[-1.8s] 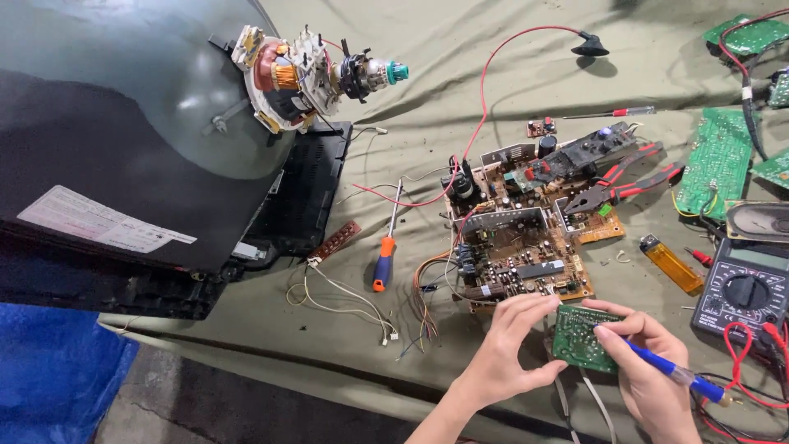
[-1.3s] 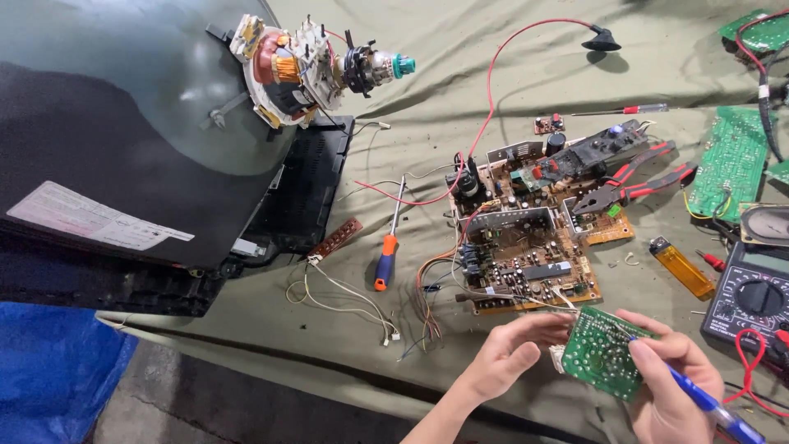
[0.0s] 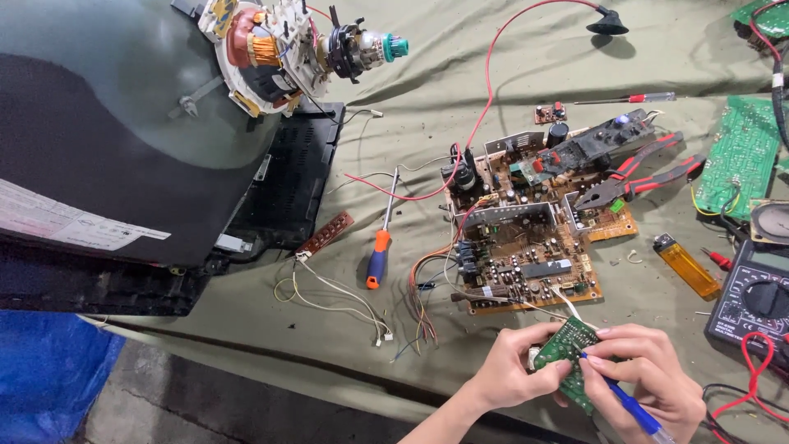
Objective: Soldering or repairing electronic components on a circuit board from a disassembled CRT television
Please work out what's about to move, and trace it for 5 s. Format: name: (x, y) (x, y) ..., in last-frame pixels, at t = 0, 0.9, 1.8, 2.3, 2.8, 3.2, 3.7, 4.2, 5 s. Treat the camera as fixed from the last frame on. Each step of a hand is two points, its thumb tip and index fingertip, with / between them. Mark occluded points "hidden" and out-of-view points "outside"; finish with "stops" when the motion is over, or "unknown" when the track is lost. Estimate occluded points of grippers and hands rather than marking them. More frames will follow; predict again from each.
small green circuit board: (571, 359) (576, 340) (571, 340) (570, 339) (571, 339) (569, 341) (571, 340) (570, 338) (570, 345)
blue pen-shaped tool: (631, 406) (657, 384) (638, 386) (636, 386) (637, 384) (633, 378) (627, 374) (628, 373) (643, 381)
left hand: (571, 367)/(580, 338) (573, 343)/(555, 309) (572, 348)/(554, 317) (572, 349)/(554, 318) stops
right hand: (583, 358)/(591, 370) (602, 335)/(606, 343) (586, 338)/(588, 343) (583, 339)/(586, 343) (585, 338)/(590, 345) (583, 342)/(586, 343) (581, 341)/(581, 341) (584, 341)/(585, 347) (584, 340)/(588, 341)

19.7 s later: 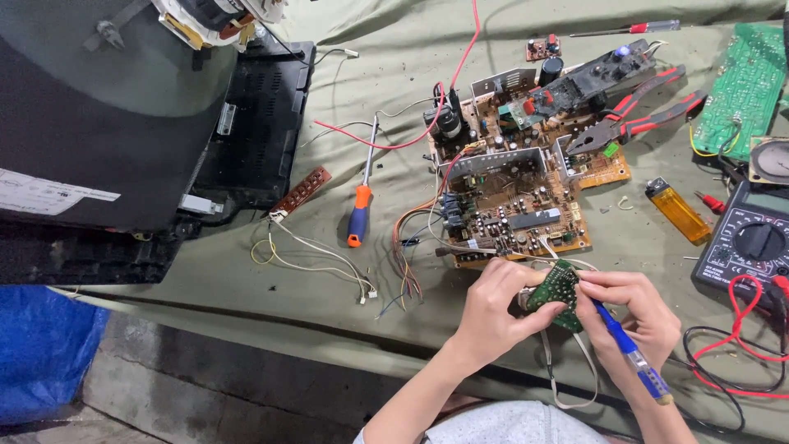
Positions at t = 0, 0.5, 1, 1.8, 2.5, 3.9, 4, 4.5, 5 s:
blue pen-shaped tool: (625, 342) (623, 343) (621, 342) (621, 342) (630, 341) (634, 341) (633, 342) (626, 350) (600, 362)
right hand: (580, 285)/(583, 291) (581, 285)/(581, 292) (577, 289)/(577, 293) (576, 292)/(577, 297) (577, 287)/(580, 293) (581, 289)/(584, 296) (578, 290)/(584, 299) (579, 290)/(583, 296) (560, 300)/(569, 301)

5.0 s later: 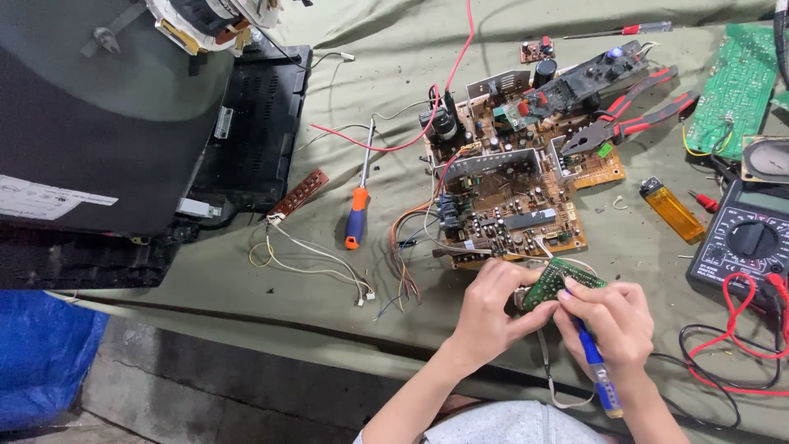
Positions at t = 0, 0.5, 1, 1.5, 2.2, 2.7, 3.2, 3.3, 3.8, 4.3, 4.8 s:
blue pen-shaped tool: (594, 360) (592, 359) (594, 359) (602, 352) (608, 349) (611, 347) (615, 346) stops
right hand: (554, 299)/(563, 300) (556, 300)/(563, 300) (558, 298)/(566, 300) (562, 295)/(569, 303) (567, 292)/(571, 301) stops

